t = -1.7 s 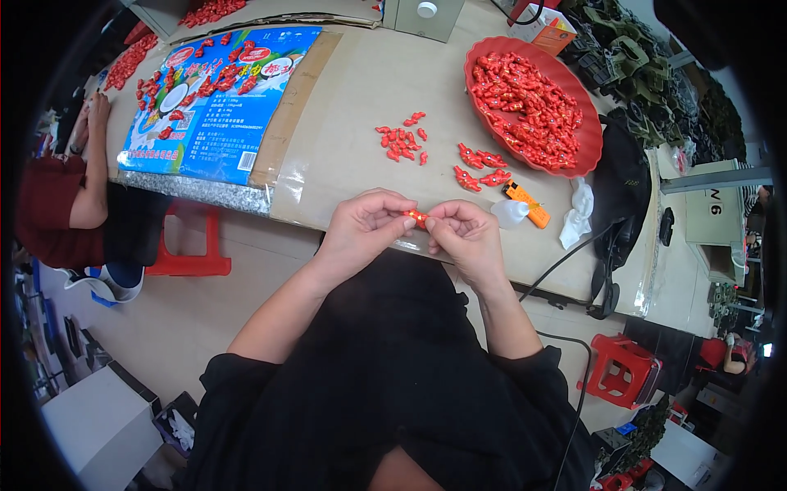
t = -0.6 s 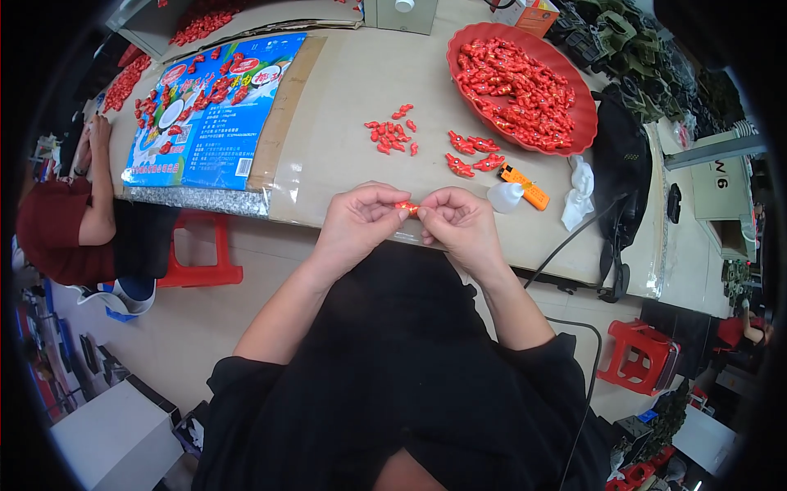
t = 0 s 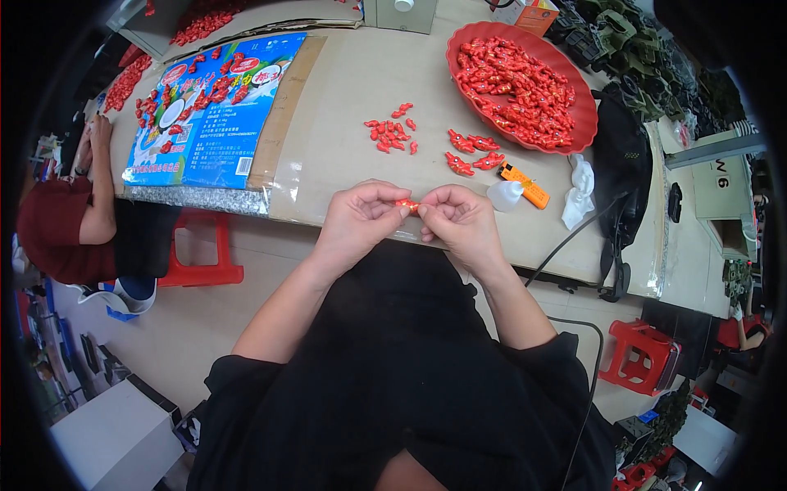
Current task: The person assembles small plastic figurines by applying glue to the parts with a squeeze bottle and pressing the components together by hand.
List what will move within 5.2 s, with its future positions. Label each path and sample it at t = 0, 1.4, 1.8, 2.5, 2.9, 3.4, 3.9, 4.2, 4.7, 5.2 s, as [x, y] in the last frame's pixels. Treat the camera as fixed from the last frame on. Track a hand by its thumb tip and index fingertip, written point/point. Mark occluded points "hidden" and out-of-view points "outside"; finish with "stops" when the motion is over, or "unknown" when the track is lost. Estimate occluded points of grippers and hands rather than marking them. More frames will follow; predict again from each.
small red plastic figurine: [409, 206] [407, 208] [410, 205] [409, 205] [408, 203] [406, 206] [428, 182] hidden hidden hidden
handful of red plastic figurines: [473, 152] [473, 152] [473, 152] [473, 152] [473, 152] [473, 152] [473, 152] [488, 157] [471, 145] [477, 108]
left hand: [404, 211]/[410, 197] [406, 212]/[409, 201] [405, 212]/[410, 200] [403, 213]/[411, 195] [408, 209]/[415, 192] [404, 209]/[411, 197] [427, 186]/[435, 179] [484, 169]/[491, 146] [467, 164]/[473, 151] [484, 127]/[492, 113]
right hand: [424, 209]/[423, 208] [421, 212]/[423, 209] [425, 212]/[425, 206] [428, 218]/[428, 206] [425, 208]/[427, 206] [421, 209]/[422, 210] [449, 232]/[455, 224] [490, 211]/[530, 188] [492, 208]/[508, 191] [497, 206]/[513, 192]

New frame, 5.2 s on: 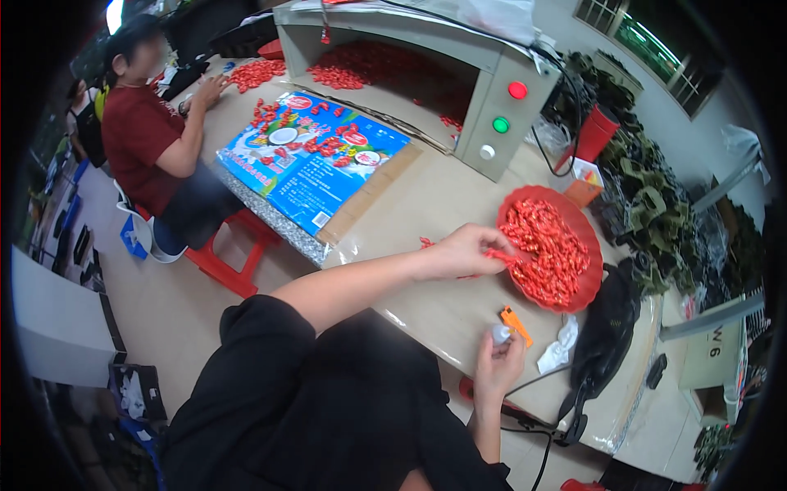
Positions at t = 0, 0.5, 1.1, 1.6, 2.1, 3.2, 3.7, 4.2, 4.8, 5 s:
white glue squeeze bottle: [500, 334] [510, 336] [508, 341] [499, 345] [500, 346] [494, 339] [500, 338] [488, 311] [493, 294] [495, 300]
pile of red figurine bodies: [307, 137] [307, 137] [307, 137] [302, 146] [313, 137] [426, 211] stops
small red plastic figurine: hidden hidden hidden hidden hidden hidden [396, 249] [416, 261] [440, 284] [437, 284]
left hand: [503, 273]/[513, 264] [554, 257]/[561, 245] [281, 137]/[280, 132] [268, 109]/[256, 105] [332, 109]/[336, 109] [460, 171]/[460, 180] [392, 255]/[402, 239] [412, 273]/[420, 261] [435, 296]/[445, 277] [434, 296]/[442, 276]
right hand: [490, 337]/[507, 330] [499, 337]/[510, 338] [501, 344]/[511, 342] [501, 353]/[509, 349] [497, 356]/[511, 347] [485, 343]/[496, 339] [493, 340]/[504, 332] [485, 313]/[492, 298] [501, 305]/[500, 290] [501, 310]/[504, 296]

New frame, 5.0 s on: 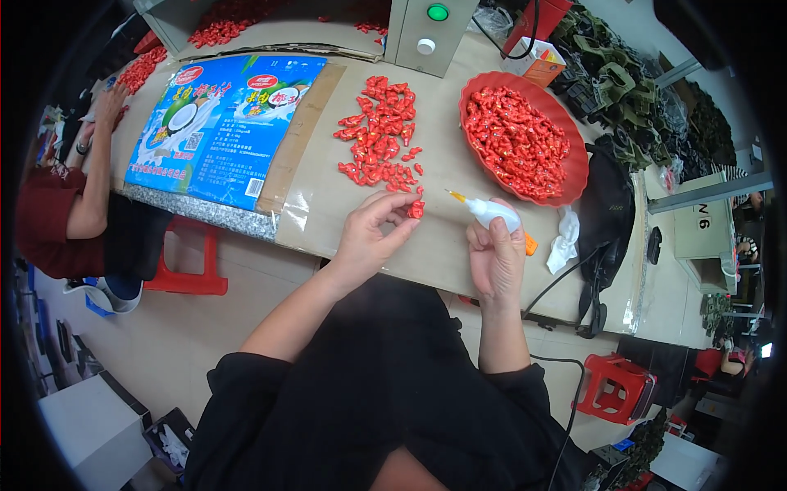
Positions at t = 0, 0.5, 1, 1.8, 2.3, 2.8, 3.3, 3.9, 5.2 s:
white glue squeeze bottle: [492, 214] [488, 223] [477, 235] [474, 234] [474, 234] [476, 235] [475, 236] [476, 230] [466, 238]
left hand: [416, 225]/[419, 200] [413, 222]/[413, 203] [415, 225]/[413, 205] [415, 224]/[412, 205] [414, 224]/[412, 206] [415, 223]/[410, 206] [414, 222]/[408, 204] [416, 224]/[403, 210] [416, 225]/[402, 212]
right hand: [499, 222]/[496, 204] [482, 227]/[492, 209] [462, 243]/[479, 224] [459, 242]/[475, 225] [459, 241]/[477, 223] [460, 240]/[478, 224] [463, 240]/[478, 224] [469, 234]/[477, 221] [445, 243]/[469, 227]

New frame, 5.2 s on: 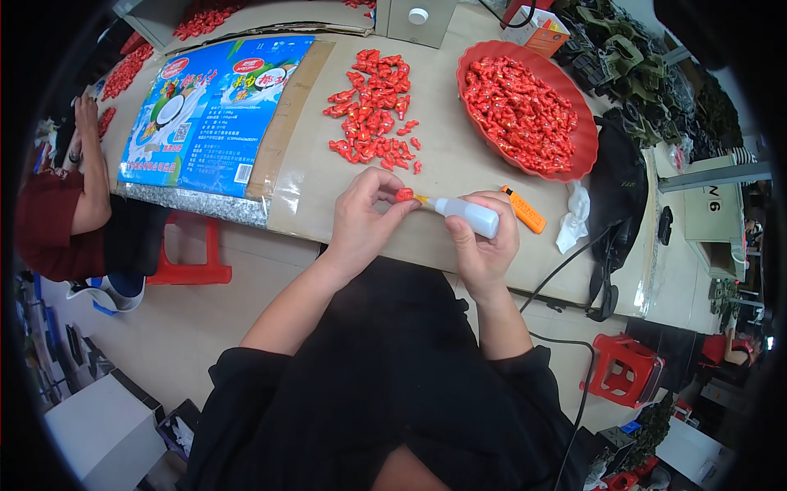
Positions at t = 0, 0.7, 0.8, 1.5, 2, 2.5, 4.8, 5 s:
white glue squeeze bottle: [469, 216] [483, 182] stops
small red plastic figurine: [403, 195] [388, 195] [384, 202] [387, 213] [418, 225] [419, 228] [426, 219] [424, 218]
tiny red figurine part: hidden hidden hidden [421, 174] [433, 224] [432, 228] hidden hidden
left hand: [415, 203]/[399, 190] [407, 204]/[409, 184] [405, 211]/[408, 188] [392, 222]/[400, 196] [415, 230]/[421, 208] [413, 232]/[420, 210] [416, 223]/[425, 205] [416, 217]/[422, 205]
right hand: [445, 221]/[471, 204] [477, 189]/[496, 175] [479, 192]/[503, 179] [428, 183]/[430, 177] [446, 225]/[439, 224] [439, 228]/[436, 231] [443, 213]/[439, 218] [439, 213]/[435, 219]

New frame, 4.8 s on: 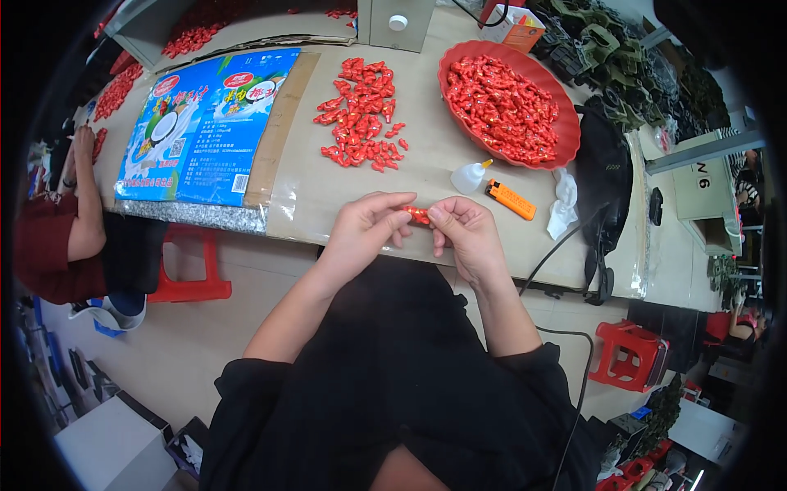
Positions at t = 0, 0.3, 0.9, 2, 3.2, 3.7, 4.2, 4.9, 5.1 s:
white glue squeeze bottle: [469, 177] [469, 177] [469, 177] [469, 177] [469, 177] [474, 178] [485, 187] [473, 190] [471, 204]
small red plastic figurine: [418, 216] [418, 214] [418, 215] [417, 216] [441, 177] stops
small red plastic figurine: hidden hidden hidden hidden hidden [334, 163] [397, 191] [393, 193] [390, 191]
left hand: [409, 221]/[416, 203] [408, 214]/[413, 203] [407, 214]/[412, 202] [406, 222]/[413, 207] [406, 175]/[404, 161] [344, 172]/[335, 151] [401, 206]/[400, 181] [400, 205]/[396, 187] [398, 202]/[392, 187]
right hand: [434, 209]/[431, 215] [430, 210]/[427, 216] [424, 209]/[425, 215] [432, 216]/[428, 214] [480, 209]/[492, 202] [472, 186]/[485, 167] [497, 193]/[493, 176] [482, 192]/[480, 178] [465, 208]/[475, 192]

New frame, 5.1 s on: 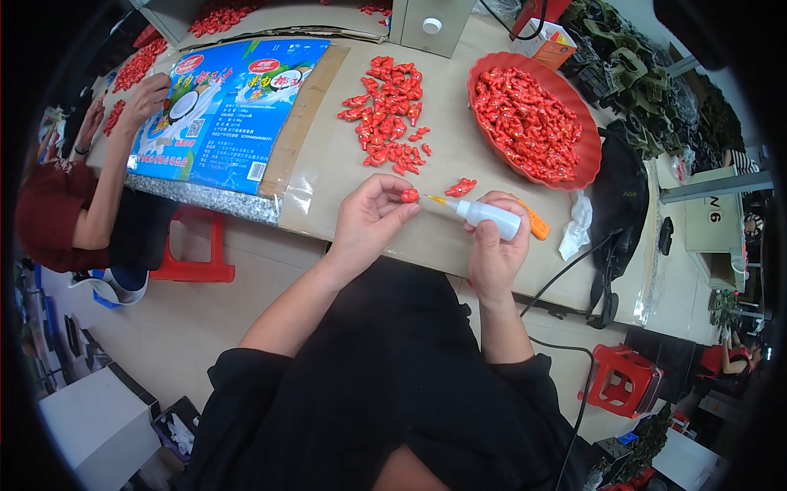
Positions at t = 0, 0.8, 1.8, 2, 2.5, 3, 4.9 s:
white glue squeeze bottle: [489, 218] [474, 223] [476, 221] [475, 221] [490, 202] [484, 211] [476, 224]
right hand: [483, 221]/[494, 206] [461, 228]/[480, 211] [461, 226]/[481, 209] [461, 226]/[480, 209] [509, 200]/[491, 192] [491, 209]/[482, 198] [467, 225]/[479, 211]

